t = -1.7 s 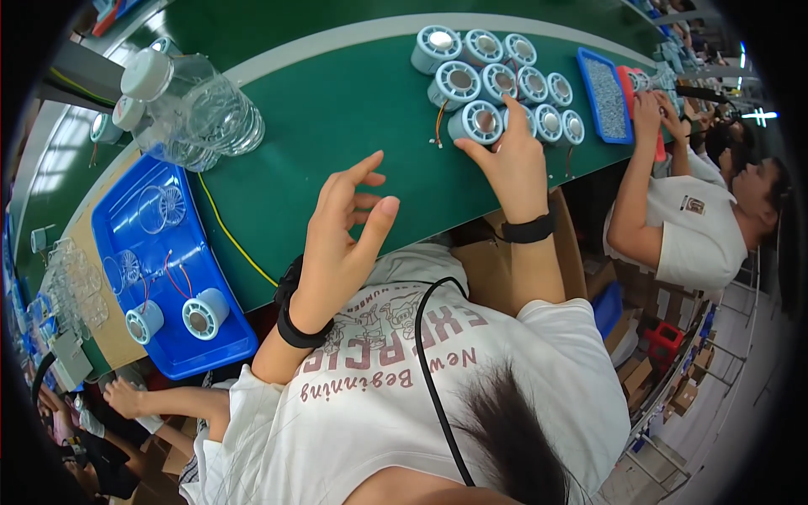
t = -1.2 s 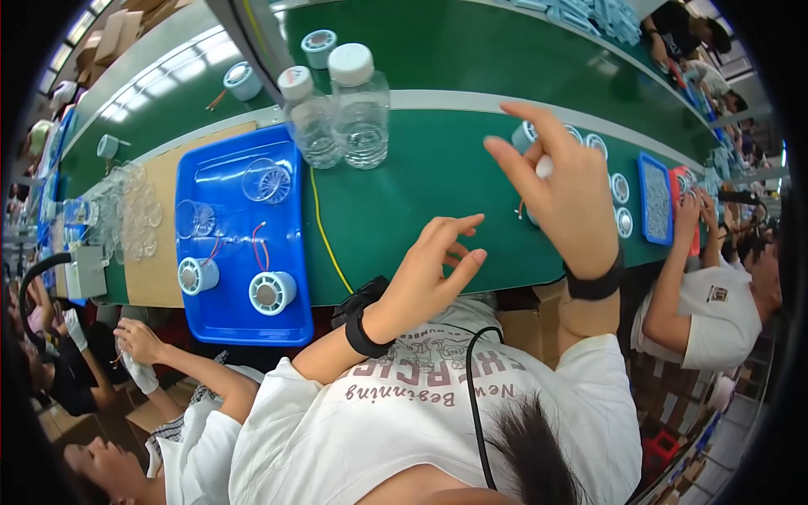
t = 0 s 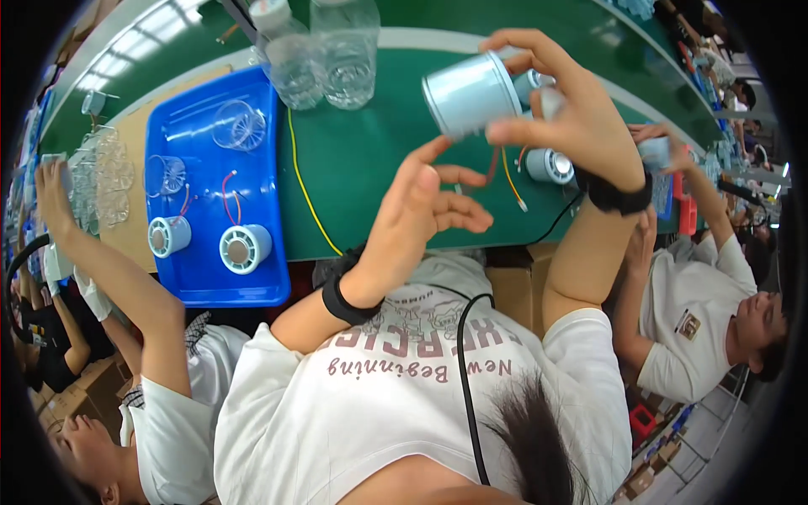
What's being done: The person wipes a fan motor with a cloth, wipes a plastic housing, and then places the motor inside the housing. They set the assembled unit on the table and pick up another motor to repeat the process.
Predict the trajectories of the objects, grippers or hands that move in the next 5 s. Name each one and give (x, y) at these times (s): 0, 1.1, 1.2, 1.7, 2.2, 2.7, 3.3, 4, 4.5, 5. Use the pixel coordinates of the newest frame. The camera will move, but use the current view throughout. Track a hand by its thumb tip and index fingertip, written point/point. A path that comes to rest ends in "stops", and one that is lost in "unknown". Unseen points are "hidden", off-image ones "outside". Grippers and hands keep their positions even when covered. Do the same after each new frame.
light blue fan motor unit: (470, 95) (516, 90) (511, 86) (498, 84) stops
light blue fan motor unit: (219, 25) (219, 25) (219, 25) (219, 25) outside (514, 143) (520, 189) (507, 128) (508, 121) (508, 121)
light blue fan motor unit: (95, 102) (95, 102) (95, 102) (95, 102) (95, 102) (95, 102) (95, 102) (95, 102) (138, 58) (219, 4)
small white cloth: (550, 104) hidden hidden hidden hidden (553, 144) (567, 189) hidden hidden hidden
left hand: (441, 173)/(453, 144) (448, 201)/(464, 145) (449, 199)/(466, 145) (437, 194)/(457, 158) (390, 201)/(399, 169) (470, 185)/(473, 127) (481, 178)/(488, 183) (440, 152)/(463, 175) (417, 163)/(450, 162) (370, 184)/(396, 173)
right hand: (497, 134)/(494, 52) (516, 114)/(519, 64) (511, 109)/(511, 60) (450, 28)/outside (384, 10)/outside (515, 187)/(498, 105) (531, 232)/(520, 148) (494, 145)/(518, 112) (437, 32)/(447, 2) (296, 25)/(264, 8)

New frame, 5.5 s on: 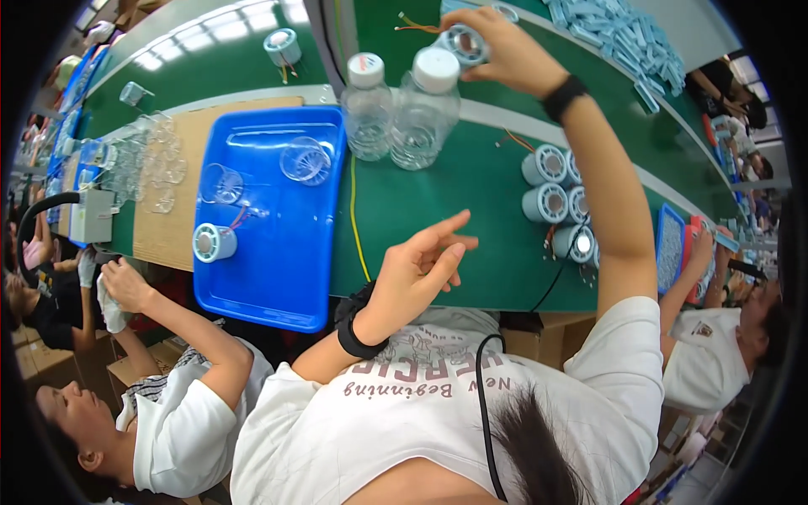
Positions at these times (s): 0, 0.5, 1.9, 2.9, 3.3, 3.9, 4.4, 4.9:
light blue fan motor unit: (462, 45) (582, 253) (575, 278) (640, 200) stops
light blue fan motor unit: (282, 47) (282, 47) (282, 47) (282, 47) (415, 39) (530, 126) (573, 249) (579, 271)
small white cloth: hidden (605, 259) (611, 288) (652, 151) (630, 145) (583, 134) (609, 280) (610, 280)
left hand: (458, 251)/(467, 221) (536, 289)/(542, 212) (547, 295)/(545, 267) (524, 290)/(531, 274) (476, 273)/(484, 256) (476, 247)/(466, 191) (545, 277)/(539, 210) (553, 260)/(547, 267)
right hand: (470, 70)/(448, 27) (564, 287)/(580, 215) (568, 329)/(583, 238) (626, 139)/(633, 96) (421, 50)/(395, 17) (541, 150)/(533, 95) (587, 276)/(585, 217) (578, 298)/(586, 232)

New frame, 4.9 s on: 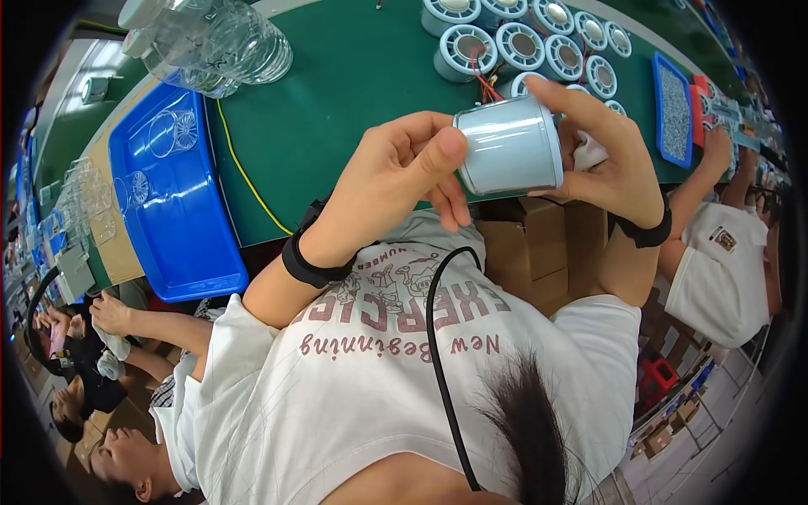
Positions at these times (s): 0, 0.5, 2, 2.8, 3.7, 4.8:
light blue fan motor unit: (508, 145) (599, 80) (631, 75) stops
light blue fan motor unit: (107, 64) (107, 64) outside (498, 129) (522, 204) (661, 104)
small white cloth: (588, 153) (655, 124) hidden (586, 133) (588, 192) hidden
left hand: (461, 133)/(479, 144) (439, 121)/(482, 174) (336, 183)/(360, 162) (470, 181)/(460, 81) (451, 147)/(492, 228) (395, 125)/(453, 124)
right hand: (543, 184)/(526, 78) (603, 127)/(625, 68) outside (533, 188)/(521, 66) (536, 272)/(531, 144) (650, 112)/(672, 103)

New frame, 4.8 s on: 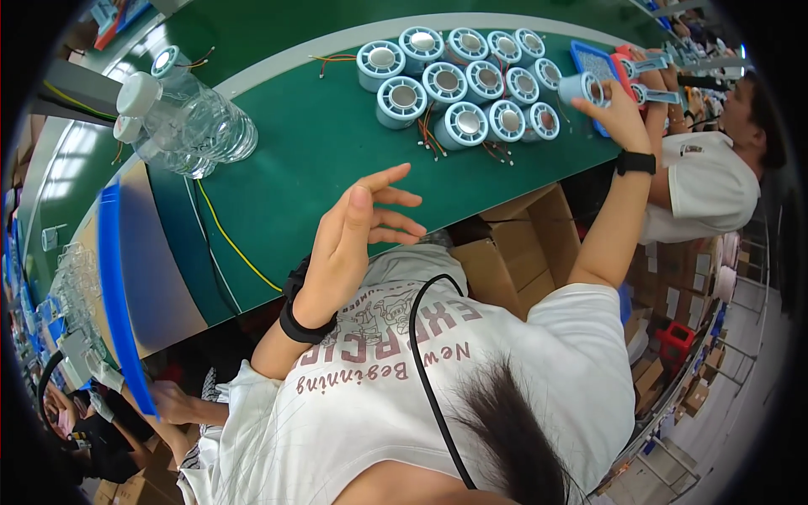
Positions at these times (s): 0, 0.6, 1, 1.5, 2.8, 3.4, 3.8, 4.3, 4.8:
light blue fan motor unit: (581, 90) (560, 109) stops
light blue fan motor unit: (169, 63) (169, 63) (169, 63) (218, 24) (434, 178) (456, 181) (457, 186) (564, 36) (548, 41)
left hand: (353, 181)/(401, 169) (350, 184)/(398, 179) (337, 195)/(386, 184) (287, 227)/(320, 202) (423, 208)/(402, 167) (426, 222)/(409, 213) (437, 232)/(389, 156) (395, 202)/(375, 141) (379, 189)/(385, 153)
right hand: (577, 100)/(596, 84) (558, 103)/(573, 108) outside (239, 41)/(221, 11) (539, 176)/(463, 103) (497, 214)/(451, 125) (529, 188)/(441, 142) (563, 26)/(559, 30) (533, 19)/(551, 32)

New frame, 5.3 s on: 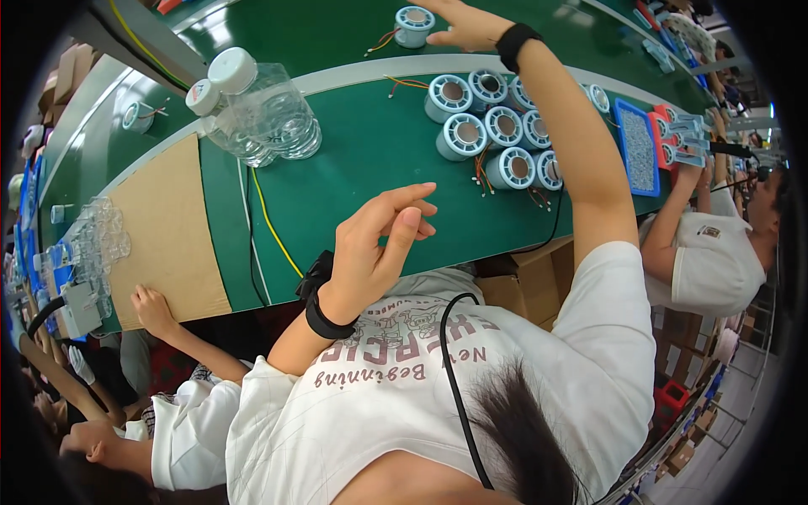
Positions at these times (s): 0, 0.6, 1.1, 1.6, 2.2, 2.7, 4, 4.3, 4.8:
light blue fan motor unit: (413, 25) (431, 111) (458, 199) (479, 204) (536, 168) (614, 131) hidden hidden hidden
light blue fan motor unit: (138, 117) (138, 117) (138, 117) hidden hidden hidden (242, 44) (278, 29) (420, 248)
small white cloth: hidden (510, 98) (553, 178) (560, 184) (581, 177) hidden hidden hidden (525, 196)
left hand: (412, 210)/(425, 187) (409, 197)/(398, 152) (466, 246)/(423, 160) (477, 258)/(443, 165) (453, 217)/(452, 184) (431, 202)/(444, 178) (342, 248)/(359, 219) (368, 245)/(376, 213) (447, 261)/(446, 196)
right hand: (439, 33)/(427, 2) (463, 139)/(437, 67) (516, 235)/(486, 118) (523, 237)/(500, 155) (554, 176)/(556, 149) (612, 117)/(623, 146) (264, 53)/(243, 23) (292, 32)/outside (474, 250)/(471, 143)

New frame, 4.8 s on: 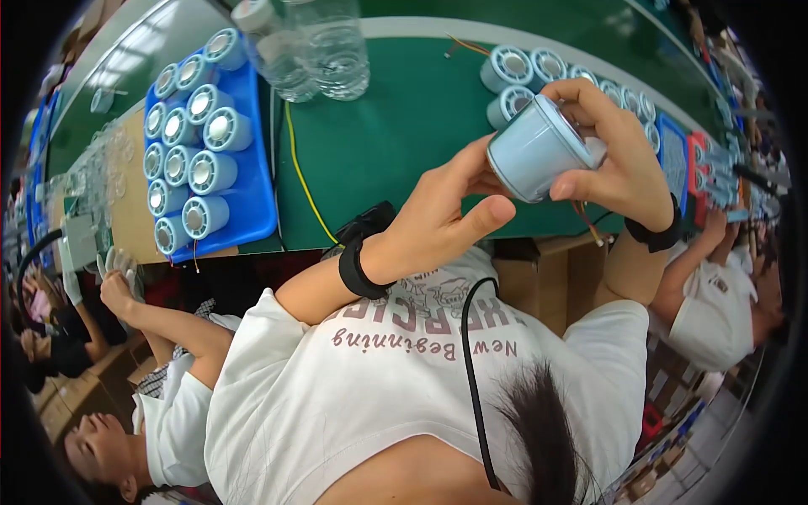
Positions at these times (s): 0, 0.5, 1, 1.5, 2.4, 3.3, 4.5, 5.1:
light blue fan motor unit: (537, 149) (555, 181) (564, 199) (561, 198) (646, 174) (657, 172) stops
small white cloth: (593, 150) (595, 224) hidden hidden hidden (519, 206) (497, 173) (521, 169)
left hand: (511, 200)/(509, 144) (542, 243)/(518, 151) (508, 218)/(545, 200) (502, 202)/(552, 217) (464, 186)/(505, 184) (480, 194)/(514, 194) (490, 211)/(504, 188) (493, 243)/(494, 234)
right hand: (543, 190)/(545, 97) (628, 209)/(575, 149) (631, 232)/(570, 139) (592, 233)/(569, 144) (634, 188)/(655, 157) (493, 191)/(494, 163) (475, 163)/(475, 144) (499, 138)/(498, 129)

